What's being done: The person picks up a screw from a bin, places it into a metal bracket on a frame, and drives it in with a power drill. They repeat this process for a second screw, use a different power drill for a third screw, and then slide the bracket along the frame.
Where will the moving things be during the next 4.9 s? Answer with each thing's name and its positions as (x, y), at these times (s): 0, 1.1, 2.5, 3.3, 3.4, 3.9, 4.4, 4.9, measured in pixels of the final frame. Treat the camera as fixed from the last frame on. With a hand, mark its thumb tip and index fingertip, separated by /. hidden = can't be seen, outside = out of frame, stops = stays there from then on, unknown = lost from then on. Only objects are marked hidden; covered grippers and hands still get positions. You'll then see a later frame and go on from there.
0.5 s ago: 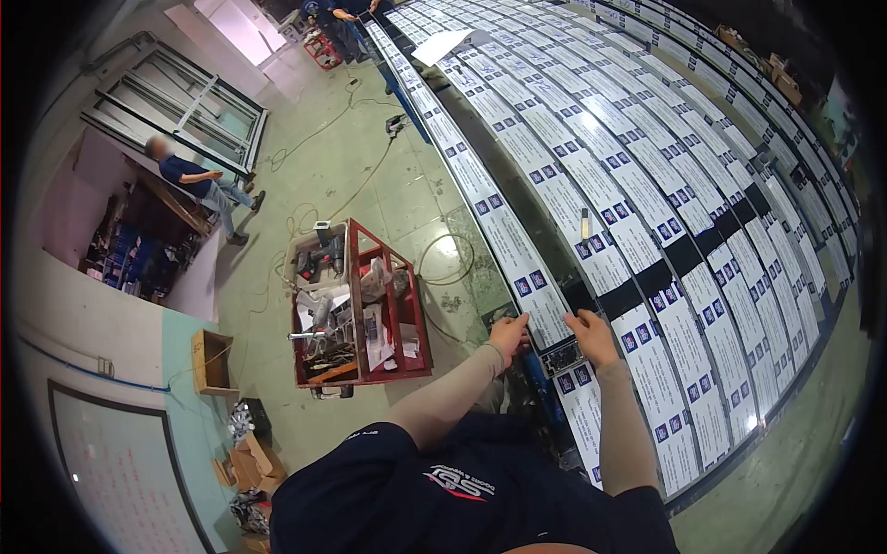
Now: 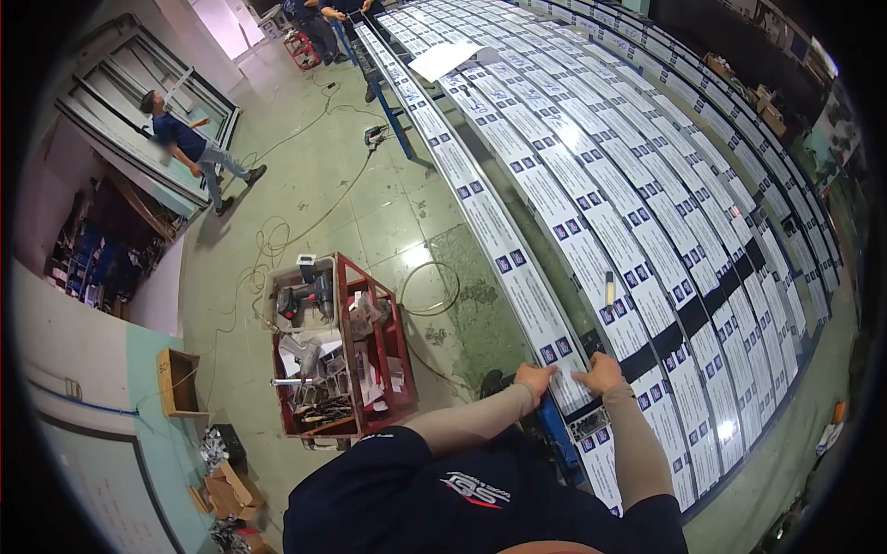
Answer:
metal bracket jig with two long strips: (513, 238) (519, 241) (515, 233) (531, 223) (535, 223) (587, 204) (606, 210) (610, 215)
left hand: (555, 366)/(540, 369) (549, 369)/(539, 366) (559, 380)/(546, 374) (575, 367)/(567, 371) (581, 366)/(573, 370) (637, 329)/(628, 326) (651, 329)/(635, 334) (553, 348)/(544, 353)
right hand: (574, 377)/(591, 365) (572, 378)/(585, 367) (576, 387)/(586, 376) (607, 371)/(618, 378) (617, 368)/(620, 377) (665, 335)/(667, 335) (667, 339)/(669, 337) (678, 349)/(681, 349)

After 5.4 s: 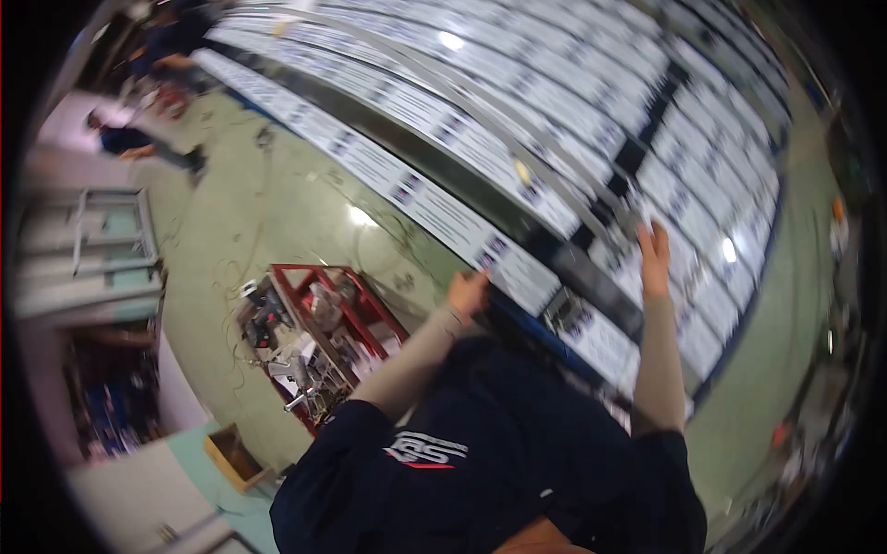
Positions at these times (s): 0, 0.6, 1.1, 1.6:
long aluminium profile with white printed film: (423, 201) (462, 226) (475, 247) (485, 244)
metal bracket jig with two long strips: (492, 118) (547, 153) stops
left hand: (486, 267)/(480, 276) (528, 305)/(529, 315) (548, 297)/(545, 296) (551, 287)/(549, 276)
right hand: (644, 228)/(652, 221) (684, 405)/(688, 415) (685, 412)/(681, 410) (690, 416)/(685, 407)

